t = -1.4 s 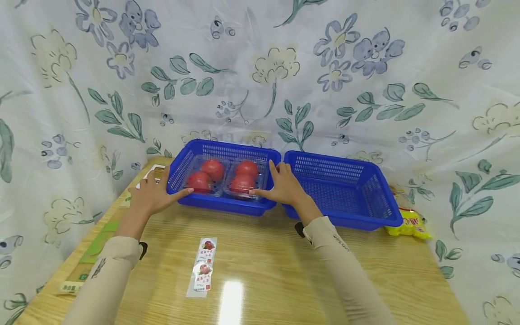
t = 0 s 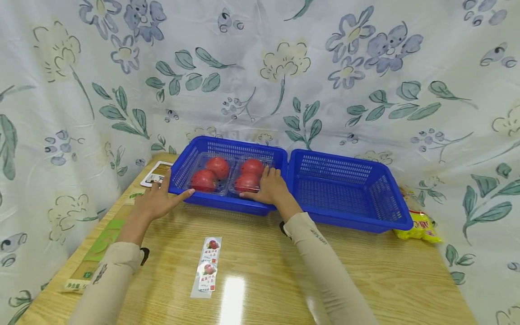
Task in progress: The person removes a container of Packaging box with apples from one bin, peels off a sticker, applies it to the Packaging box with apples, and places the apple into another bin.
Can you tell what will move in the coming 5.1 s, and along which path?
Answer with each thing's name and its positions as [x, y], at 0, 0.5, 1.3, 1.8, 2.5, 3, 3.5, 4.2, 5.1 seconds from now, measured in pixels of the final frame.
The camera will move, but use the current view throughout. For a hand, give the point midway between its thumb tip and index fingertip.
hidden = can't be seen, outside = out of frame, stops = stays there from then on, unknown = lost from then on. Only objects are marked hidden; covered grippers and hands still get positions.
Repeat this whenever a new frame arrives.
clear plastic box of two apples: [249, 177] [249, 176] [248, 176] [247, 176] [245, 176] [246, 175] [248, 167] [248, 163] [257, 181]
right hand: [249, 180] [250, 183] [253, 180] [253, 179] [250, 175] [250, 172] [254, 166] [259, 160] [273, 175]

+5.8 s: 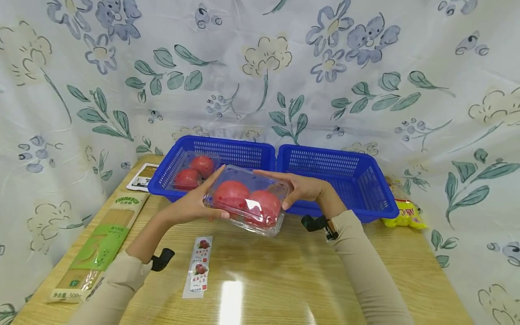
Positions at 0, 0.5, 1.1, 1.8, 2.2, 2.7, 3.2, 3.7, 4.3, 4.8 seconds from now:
clear plastic box of two apples: [248, 200] [243, 194] [251, 200] [259, 225] [260, 230] stops
left hand: [221, 189] [216, 188] [225, 198] [230, 223] [231, 227] [234, 232] [235, 230] [217, 224] [198, 242] [196, 245]
right hand: [262, 188] [271, 174] [273, 198] [276, 225] [277, 230] [276, 233] [276, 232] [279, 235] [278, 232] [271, 236]

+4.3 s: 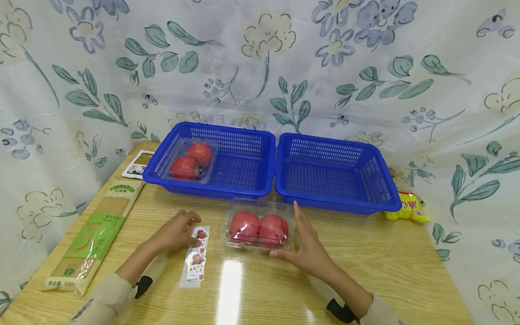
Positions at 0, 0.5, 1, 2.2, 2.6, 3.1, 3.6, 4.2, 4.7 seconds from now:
apple label sticker: [196, 266] [196, 266] [195, 268] [238, 249] [251, 229] [246, 231] [245, 232] [241, 240] [245, 238]
white sticker backing strip: [195, 256] [194, 257] [194, 257] [232, 239] [247, 218] [242, 222] [239, 224] [234, 231] [235, 233]
left hand: [195, 234] [192, 237] [191, 239] [223, 216] [234, 247] [238, 250] [234, 243] [226, 231] [226, 235]
right hand: [277, 226] [270, 230] [259, 237] [227, 263] [239, 245] [236, 243] [238, 242] [233, 252] [240, 245]

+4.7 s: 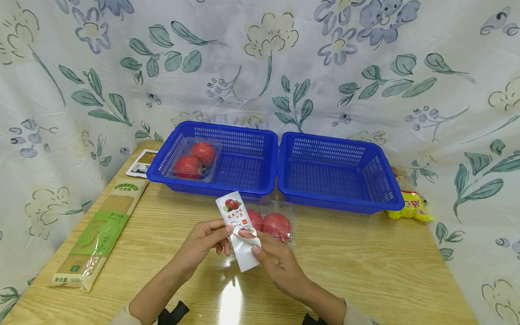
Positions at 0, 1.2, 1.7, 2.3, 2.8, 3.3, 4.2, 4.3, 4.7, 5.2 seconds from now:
apple label sticker: [248, 236] [276, 212] [272, 214] [268, 216] [262, 218] [261, 225] [255, 221] [256, 221] [255, 223] [264, 219]
white sticker backing strip: [239, 230] [225, 228] [212, 231] [212, 238] [216, 228] stops
left hand: [229, 233] [211, 221] [202, 225] [203, 223] [246, 235] [250, 233] [247, 229] [248, 229] [250, 230] [252, 229]
right hand: [243, 243] [269, 220] [267, 224] [260, 224] [255, 225] [254, 230] [252, 224] [252, 226] [256, 219] [263, 211]

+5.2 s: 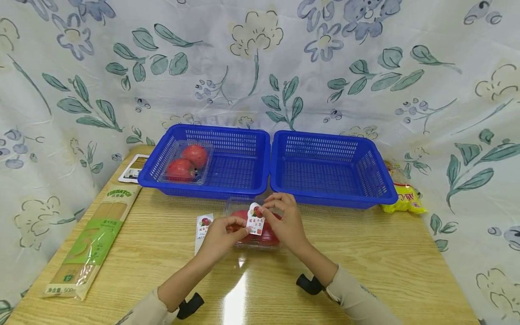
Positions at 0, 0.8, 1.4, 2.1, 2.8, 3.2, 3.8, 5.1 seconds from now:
left hand: [244, 230] [242, 225] [240, 228] [241, 233] [250, 218] [251, 221] [242, 212] [230, 226]
right hand: [254, 211] [254, 211] [251, 213] [254, 210] [254, 218] [253, 220] [254, 214] [272, 227]

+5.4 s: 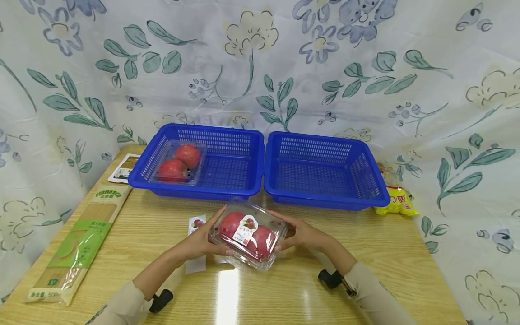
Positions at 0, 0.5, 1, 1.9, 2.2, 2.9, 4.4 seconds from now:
clear plastic box of two apples: [248, 235] [248, 243] [247, 253] [294, 164] [297, 152] [295, 161] [293, 167]
apple label sticker: [245, 230] [244, 237] [242, 248] [293, 156] [297, 144] [292, 153] [291, 160]
left hand: [222, 227] [222, 231] [221, 232] [257, 184] [270, 179] [275, 181] [275, 182]
right hand: [266, 230] [262, 236] [262, 246] [308, 168] [309, 156] [305, 161] [301, 170]

